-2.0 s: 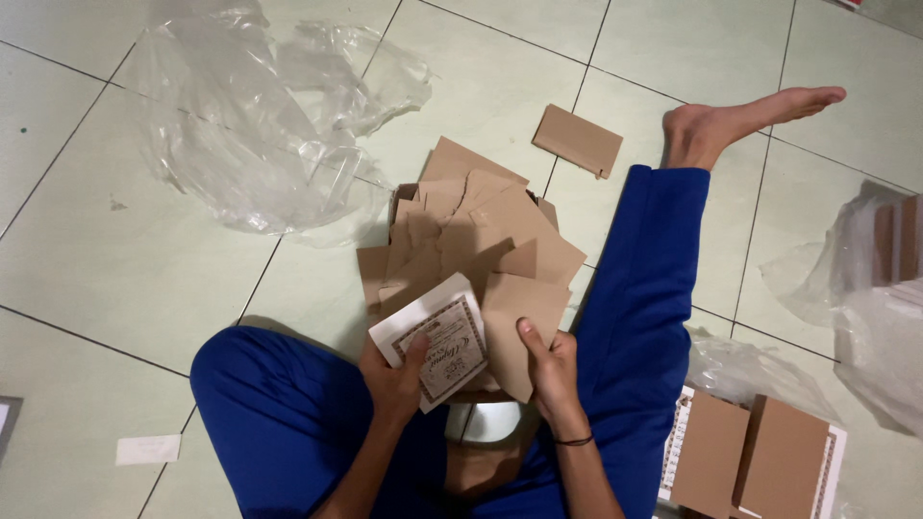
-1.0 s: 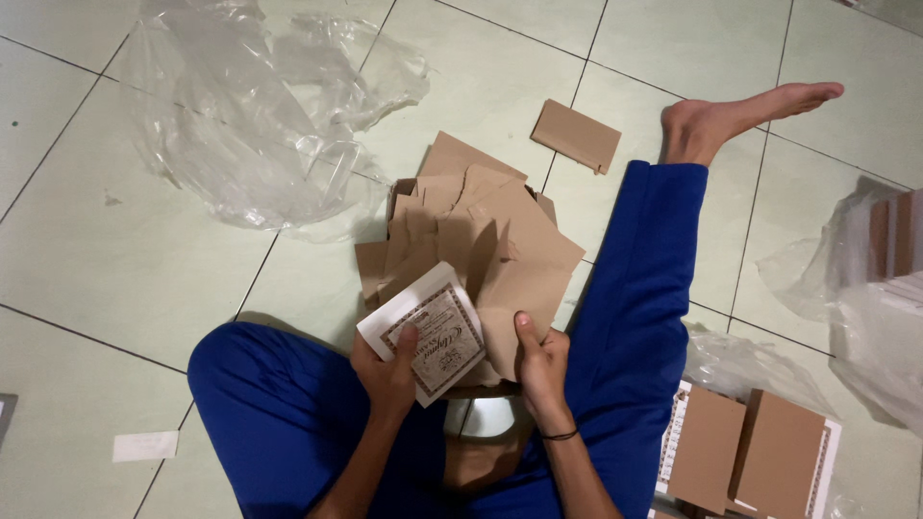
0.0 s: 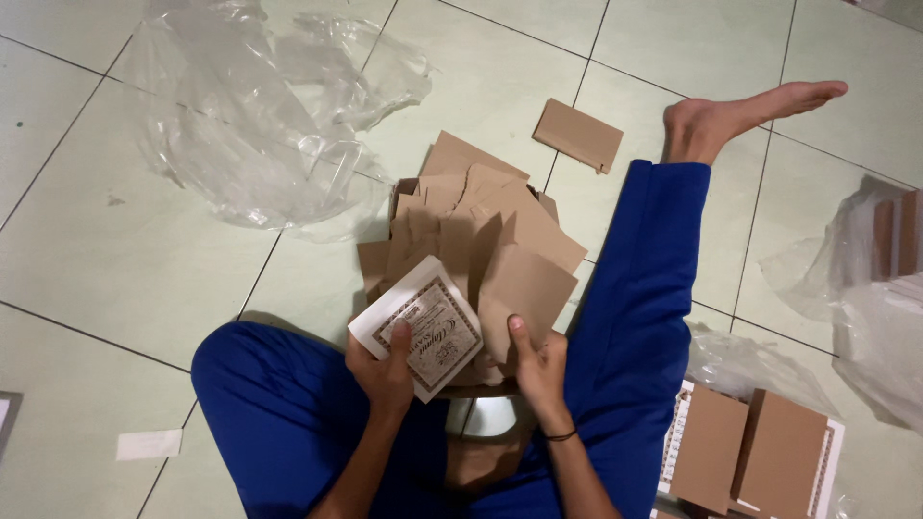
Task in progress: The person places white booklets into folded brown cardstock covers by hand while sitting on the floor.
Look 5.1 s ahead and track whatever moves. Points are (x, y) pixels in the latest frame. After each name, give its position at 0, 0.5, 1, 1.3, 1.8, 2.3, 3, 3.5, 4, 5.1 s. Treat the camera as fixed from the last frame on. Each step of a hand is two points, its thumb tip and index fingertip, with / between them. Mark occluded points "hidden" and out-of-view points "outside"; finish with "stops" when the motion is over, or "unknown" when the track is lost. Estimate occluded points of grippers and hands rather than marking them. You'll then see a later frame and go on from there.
white booklet with ornate border: (420, 329) (410, 328) (400, 327) (400, 329) (367, 324) (351, 326) (388, 342) (497, 416) (675, 476) outside
torn brown cardstock cover: (525, 300) (529, 291) (517, 291) (532, 279) (568, 268) (549, 246) stops
left hand: (406, 322)/(393, 327) (402, 324)/(388, 329) (390, 321)/(377, 328) (386, 320)/(377, 325) (357, 318)/(342, 318) (346, 318)/(327, 316) (380, 345)/(359, 338) (484, 451)/(480, 411) (568, 451)/(557, 432) (714, 473)/(719, 416)
right hand: (512, 309)/(513, 347) (507, 309)/(501, 326) (496, 315)/(492, 339) (508, 302)/(499, 310) (545, 302)/(539, 301) (433, 377)/(441, 307) (468, 376)/(500, 324) (556, 355)/(522, 339) (638, 489)/(656, 466) outside

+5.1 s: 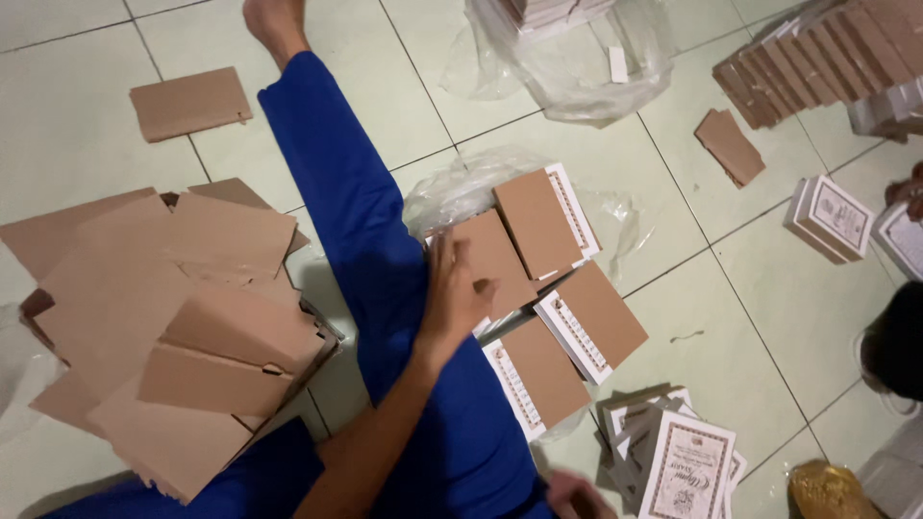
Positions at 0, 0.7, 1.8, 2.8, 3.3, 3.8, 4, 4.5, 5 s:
white booklet with Arabic text: (483, 268) (475, 277) (255, 365) (192, 405) (192, 413) (202, 412) (206, 405) (186, 407) (182, 407)
torn brown cardstock cover: (490, 264) (476, 270) (268, 355) (247, 349) (247, 352) (266, 352) (273, 348) (245, 338) (233, 338)
left hand: (497, 284)/(468, 242) (453, 271)/(429, 249) (175, 386)/(122, 372) (145, 407)/(124, 404) (157, 405)/(133, 406) (162, 406)/(138, 408) (165, 399)/(144, 398) (145, 411)/(124, 416) (136, 405)/(119, 414)
right hand: (552, 469)/(555, 454) (483, 333)/(488, 331) (257, 346)/(278, 329) (220, 315)/(235, 335) (218, 318)/(238, 344) (241, 312)/(254, 332) (248, 306)/(259, 326) (242, 344)/(272, 359) (226, 340)/(252, 358)

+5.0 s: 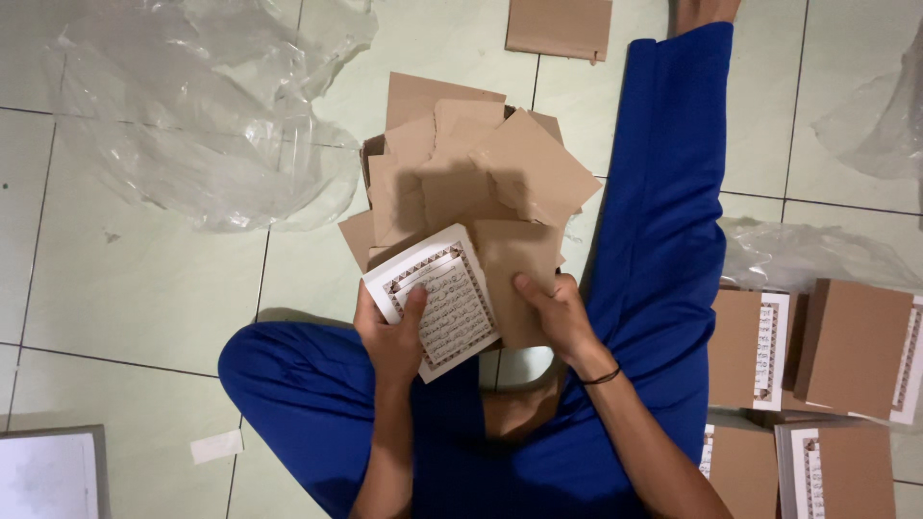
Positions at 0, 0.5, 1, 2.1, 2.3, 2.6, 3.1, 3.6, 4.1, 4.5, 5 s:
white booklet with Arabic text: (434, 301) (424, 297) (419, 294) (405, 294) (398, 292) (366, 292) (387, 294) (482, 336) (493, 319) (449, 310) (456, 307)
torn brown cardstock cover: (516, 278) (513, 275) (494, 265) (452, 279) (420, 272) (448, 262) (281, 305) stops
torn brown cardstock cover: hidden hidden hidden hidden hidden hidden hidden (498, 311) (514, 309) (464, 298) (530, 296)
left hand: (423, 286)/(407, 283) (410, 286)/(391, 280) (403, 280)/(383, 275) (388, 284)/(372, 284) (379, 282)/(362, 283) (340, 286)/(321, 289) (356, 287)/(345, 289) (496, 381)/(508, 371) (470, 317)/(456, 290) (430, 298)/(429, 304) (441, 296)/(438, 293)
right hand: (506, 274)/(517, 303) (516, 273)/(516, 294) (502, 275)/(504, 304) (517, 263)/(513, 282) (507, 273)/(506, 291) (546, 257)/(543, 274) (533, 289)/(547, 259) (572, 314)/(540, 298) (541, 337)/(529, 296) (459, 346)/(484, 266) (524, 284)/(529, 303)

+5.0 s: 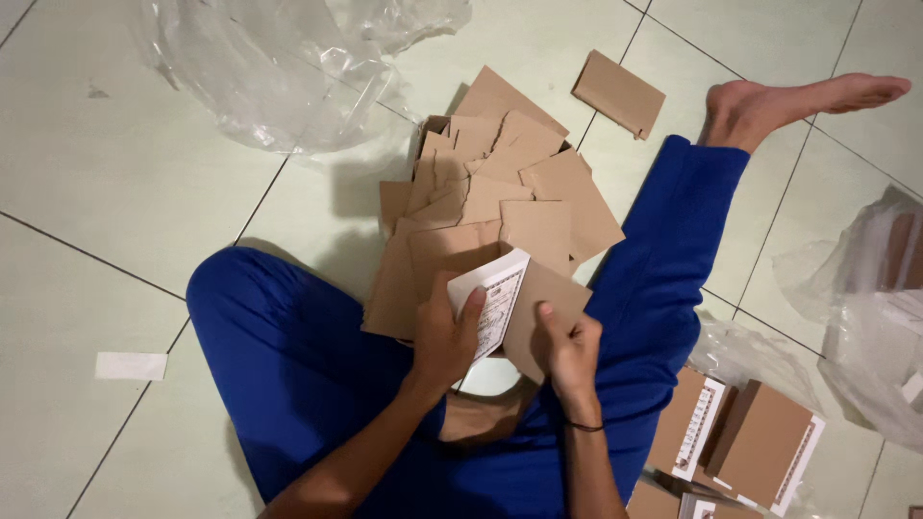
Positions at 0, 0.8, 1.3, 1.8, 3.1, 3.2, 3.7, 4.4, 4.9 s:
white booklet with Arabic text: (487, 303) (498, 313) (498, 314) (485, 311) (453, 300) (450, 299) (450, 297) (437, 294) (430, 288)
torn brown cardstock cover: (545, 317) (557, 319) (561, 320) (556, 319) (555, 294) (552, 293) (556, 288) (554, 290) (553, 264)
left hand: (482, 288)/(470, 284) (488, 295)/(468, 288) (491, 297)/(467, 292) (481, 295)/(461, 292) (459, 284)/(436, 285) (460, 283)/(436, 283) (456, 281)/(435, 285) (446, 280)/(422, 282) (431, 272)/(410, 279)
right hand: (542, 304)/(542, 322) (573, 291)/(564, 306) (581, 288)/(569, 297) (568, 291)/(559, 301) (550, 292)/(544, 302) (540, 299)/(537, 304) (546, 289)/(542, 300) (540, 292)/(541, 299) (537, 293)/(531, 309)

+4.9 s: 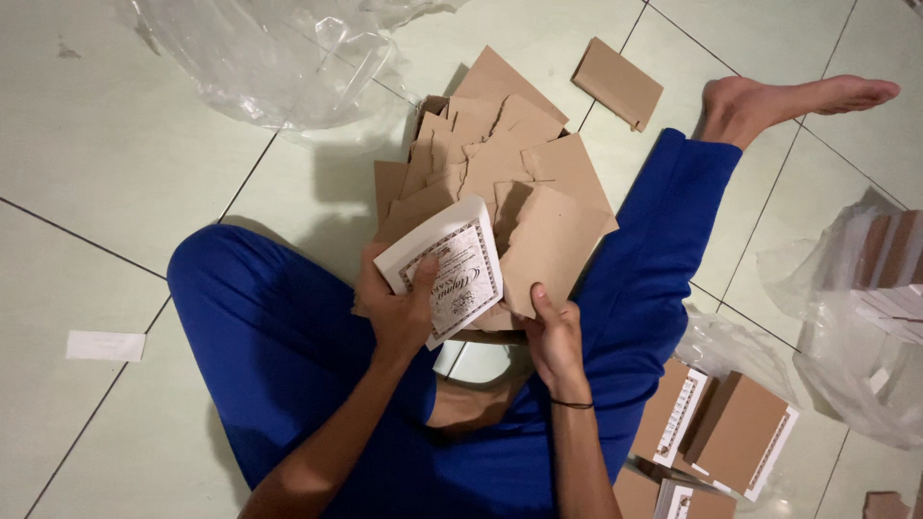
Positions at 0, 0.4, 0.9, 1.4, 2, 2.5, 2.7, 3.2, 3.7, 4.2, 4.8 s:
white booklet with Arabic text: (444, 270) (439, 267) (389, 242) (537, 297) (654, 319) outside outside outside hidden hidden hidden
white booklet with brown cover: (741, 435) (741, 435) (741, 435) (741, 435) (741, 435) (741, 435) (741, 435) (774, 426) (606, 417) (475, 282) (495, 291)
torn brown cardstock cover: (552, 252) (551, 253) (546, 257) (573, 230) stops
left hand: (430, 256)/(408, 263) (422, 251)/(402, 264) (337, 232)/(326, 242) (459, 295)/(447, 283) (602, 341)/(582, 289) (636, 382)/(642, 320) (669, 380)/(679, 345) (606, 382)/(605, 376) (547, 319)/(579, 363) (461, 257)/(461, 246) (494, 283)/(472, 239)
right hand: (534, 281)/(528, 297) (541, 284)/(535, 292) (550, 280)/(551, 279) (532, 365)/(525, 346) (642, 357)/(643, 320) (595, 445)/(583, 468) (704, 385)/(742, 381) (730, 418)/(783, 423) (652, 484)/(634, 443) (471, 314)/(527, 253) (560, 285)/(553, 318)

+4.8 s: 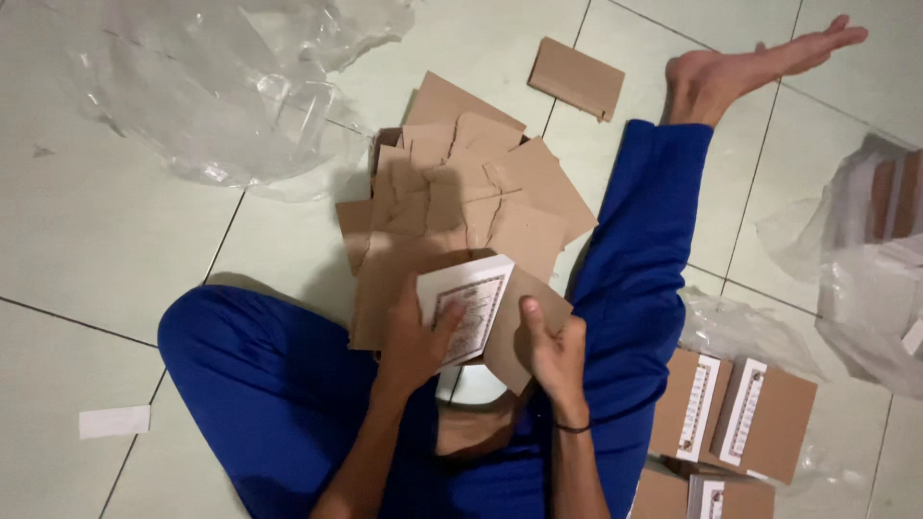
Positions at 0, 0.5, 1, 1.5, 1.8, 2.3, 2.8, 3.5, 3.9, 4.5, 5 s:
white booklet with brown cover: (466, 310) (460, 314) (457, 314) (452, 318) (446, 314) (441, 306) (440, 309) (437, 309) (430, 303) (428, 302) (423, 299)
left hand: (460, 303)/(435, 261) (455, 302)/(437, 290) (453, 301)/(435, 289) (448, 298)/(433, 284) (444, 298)/(430, 280) (442, 293)/(422, 282) (434, 296)/(411, 265) (430, 296)/(400, 260) (421, 292)/(392, 262) (417, 293)/(397, 274) (411, 292)/(391, 272)
right hand: (527, 294)/(524, 329) (539, 293)/(531, 322) (539, 295)/(531, 314) (542, 293)/(536, 307) (541, 295)/(536, 314) (529, 297)/(524, 324) (534, 294)/(525, 308) (531, 296)/(525, 307) (513, 304)/(512, 327) (524, 294)/(524, 303) (521, 299)/(521, 308)

